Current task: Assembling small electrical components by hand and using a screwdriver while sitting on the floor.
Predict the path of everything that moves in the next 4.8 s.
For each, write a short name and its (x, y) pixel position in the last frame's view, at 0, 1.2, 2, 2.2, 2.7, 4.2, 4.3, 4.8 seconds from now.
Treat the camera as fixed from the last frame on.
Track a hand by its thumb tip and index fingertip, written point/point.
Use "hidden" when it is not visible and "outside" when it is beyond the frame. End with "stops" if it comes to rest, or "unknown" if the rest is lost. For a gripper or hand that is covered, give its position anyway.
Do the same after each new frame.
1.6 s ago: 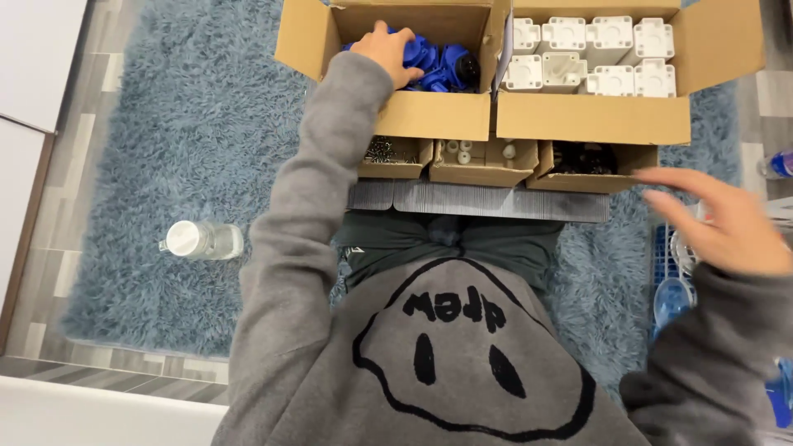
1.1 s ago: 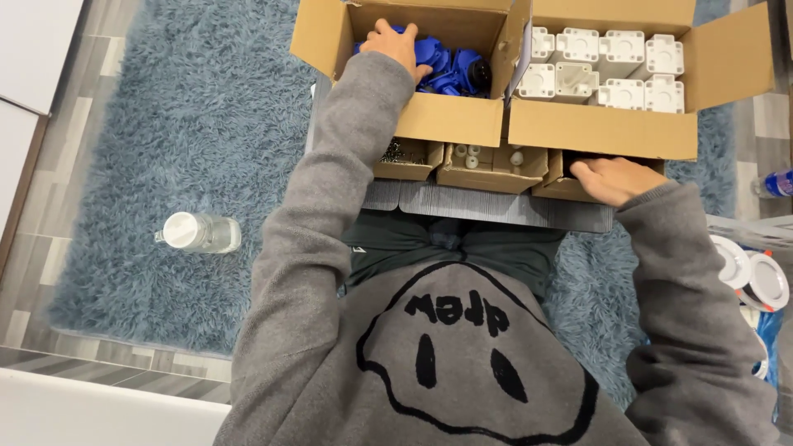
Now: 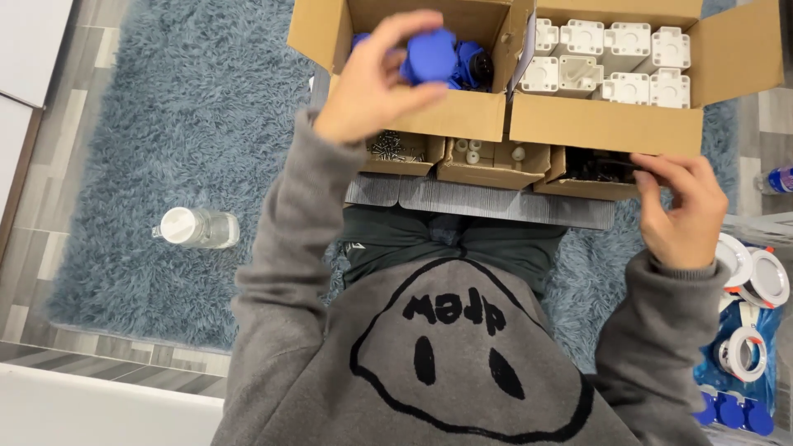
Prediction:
blue socket with flip lid: (431, 58) (459, 209) (464, 200) stops
black rubber gasket: (616, 162) (528, 216) (483, 230) (482, 230) (470, 206) (466, 200) stops
left hand: (438, 100)/(435, 23) (461, 223)/(466, 193) (466, 241)/(475, 238) (463, 236)/(470, 233) (454, 216)/(461, 213) (452, 210)/(456, 206) (452, 214)/(456, 209) (464, 216)/(453, 193)
right hand: (640, 178)/(637, 161) (549, 217)/(554, 210) (496, 226)/(503, 219) (495, 230)/(501, 219) (483, 220)/(485, 216) (479, 211)/(475, 212) (479, 214)/(476, 213) (483, 210)/(479, 202)

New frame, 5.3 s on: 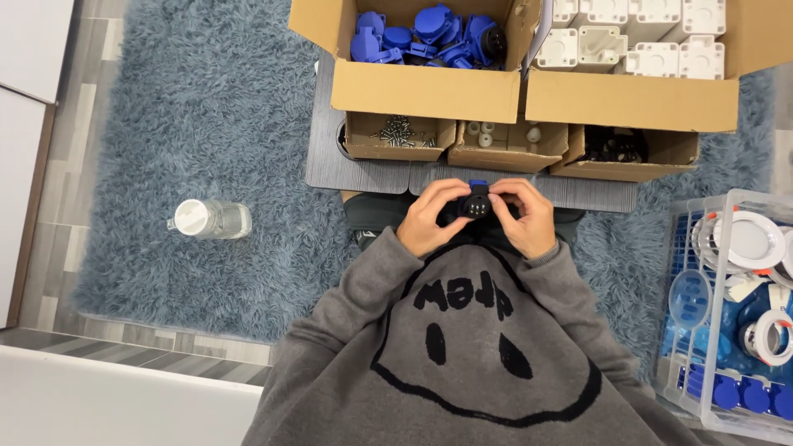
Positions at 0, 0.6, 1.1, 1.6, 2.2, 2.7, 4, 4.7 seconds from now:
blue socket with flip lid: (477, 201) (479, 210) (468, 209) (462, 203) (455, 205) (457, 212) (439, 222) (438, 207)
black rubber gasket: (477, 202) (479, 212) (468, 209) (464, 204) (457, 206) hidden hidden hidden
white plastic socket housing: (556, 47) (556, 47) (556, 47) (556, 47) (585, 28) (522, 206) (467, 218) (453, 197)
left hand: (471, 213)/(470, 187) (465, 205)/(468, 199) (458, 207)/(470, 177) (460, 211)/(465, 178) (453, 217)/(454, 177) (464, 240)/(453, 185) (451, 226)/(462, 182) (458, 206)/(450, 181)
right hand: (492, 195)/(492, 189) (492, 203)/(493, 199) (484, 197)/(482, 190) (569, 61)/(567, 45) (581, 59)/(602, 16) (512, 233)/(531, 182) (459, 245)/(467, 191) (477, 139)/(485, 159)

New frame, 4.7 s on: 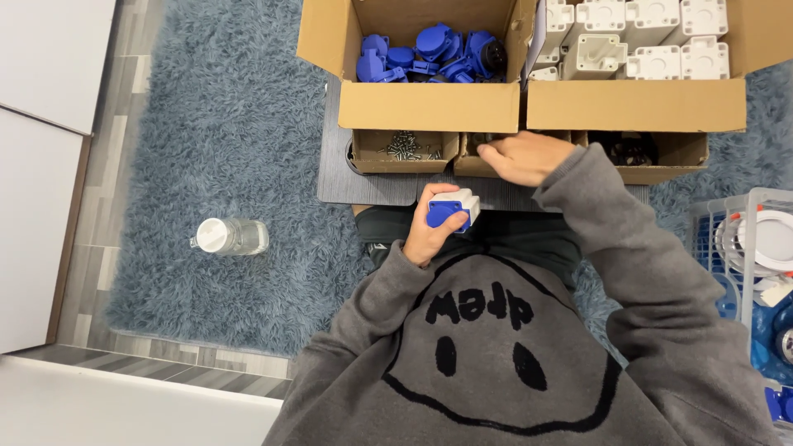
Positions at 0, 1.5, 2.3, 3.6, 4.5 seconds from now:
blue socket with flip lid: (446, 216) (444, 218) (449, 221) (463, 242) (465, 216)
white plastic socket housing: (460, 204) (459, 205) (460, 208) (468, 225) (465, 198)
left hand: (467, 214)/(458, 189) (473, 224)/(458, 190) (479, 231)/(461, 192) (490, 257)/(478, 210) (485, 235)/(463, 186)
right hand: (482, 147)/(493, 166) (491, 218)/(491, 206) (486, 221)/(484, 213) (487, 220)/(479, 234) (497, 214)/(502, 200)

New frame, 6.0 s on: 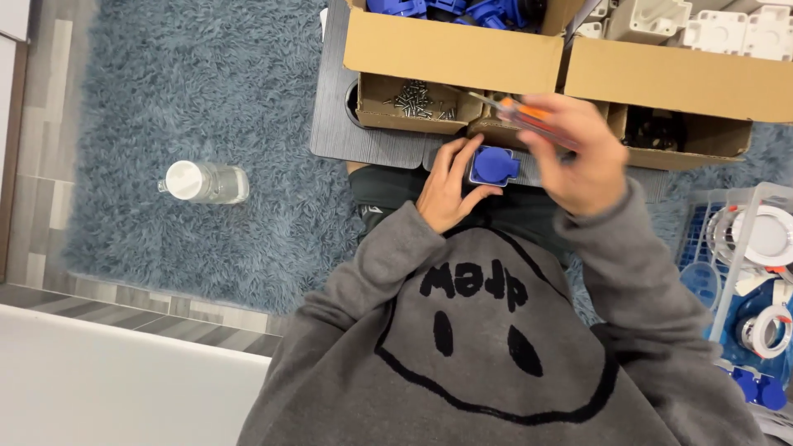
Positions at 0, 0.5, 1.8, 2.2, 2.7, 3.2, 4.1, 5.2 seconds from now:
orange-handled screwdriver: (523, 113) (499, 101) (607, 160) (615, 164) (618, 173) (610, 182) (661, 106) (580, 105)
small metal screw: hidden hidden (457, 117) (458, 122) (459, 129) (457, 137) (537, 155) hidden
left hand: (500, 191)/(480, 138) (499, 183)/(481, 138) (450, 125)/(457, 107) (446, 132)/(457, 113) (447, 134)/(457, 117) (448, 137)/(455, 129) (507, 187)/(496, 150) (497, 186)/(490, 155)
right hand: (525, 135)/(542, 118) (497, 117)/(515, 97) (631, 169)/(683, 166) (644, 178)/(696, 175) (648, 192)/(705, 184) (627, 206)/(694, 195) (661, 93)/(769, 41) (524, 96)/(599, 29)

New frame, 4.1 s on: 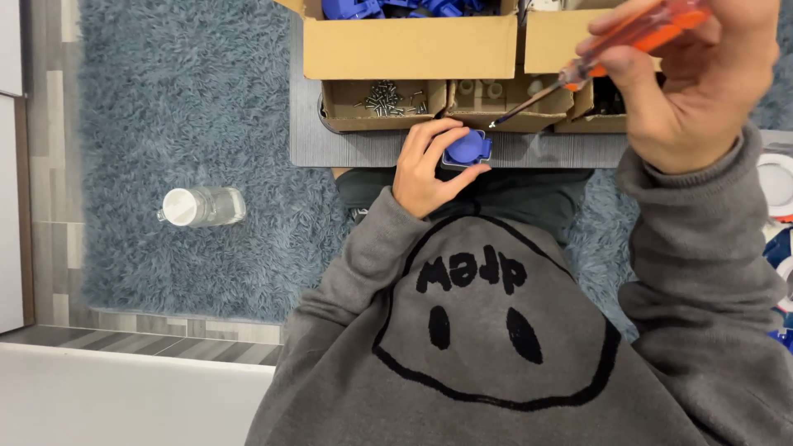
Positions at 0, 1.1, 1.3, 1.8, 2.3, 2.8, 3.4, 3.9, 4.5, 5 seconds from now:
orange-handled screwdriver: (601, 58) (529, 70) (525, 73) (520, 72) (514, 69) (518, 77) (518, 94) (519, 81) (516, 89) (515, 100)
right hand: (604, 45)/outside (476, 70)/outside (499, 72)/(509, 4) (503, 92)/(507, 14) (516, 87)/outside (485, 82)/(496, 8) (522, 98)/(488, 21) (467, 88)/(498, 25) (493, 110)/(497, 39) (531, 111)/(489, 40)

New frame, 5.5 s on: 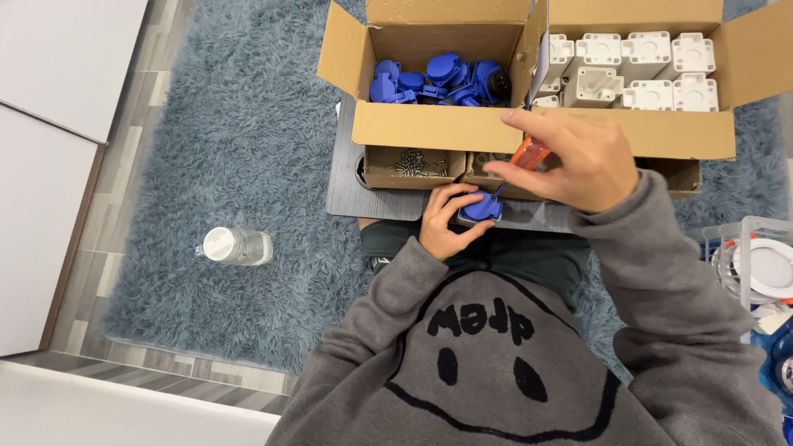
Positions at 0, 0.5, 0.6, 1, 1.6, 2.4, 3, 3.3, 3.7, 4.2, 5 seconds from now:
orange-handled screwdriver: (525, 157) (527, 160) (526, 154) (531, 154) (530, 153) (529, 160) (531, 160) (531, 163) (546, 159) (523, 159) (527, 163)
right hand: (496, 161)/(503, 111) (537, 166)/(504, 109) (528, 167)/(506, 113) (495, 159)/(521, 110) (516, 172)/(514, 117) (531, 182)/(516, 129) (542, 174)/(515, 113) (530, 178)/(521, 117) (517, 152)/(555, 110) (523, 161)/(557, 141) (532, 166)/(562, 156)

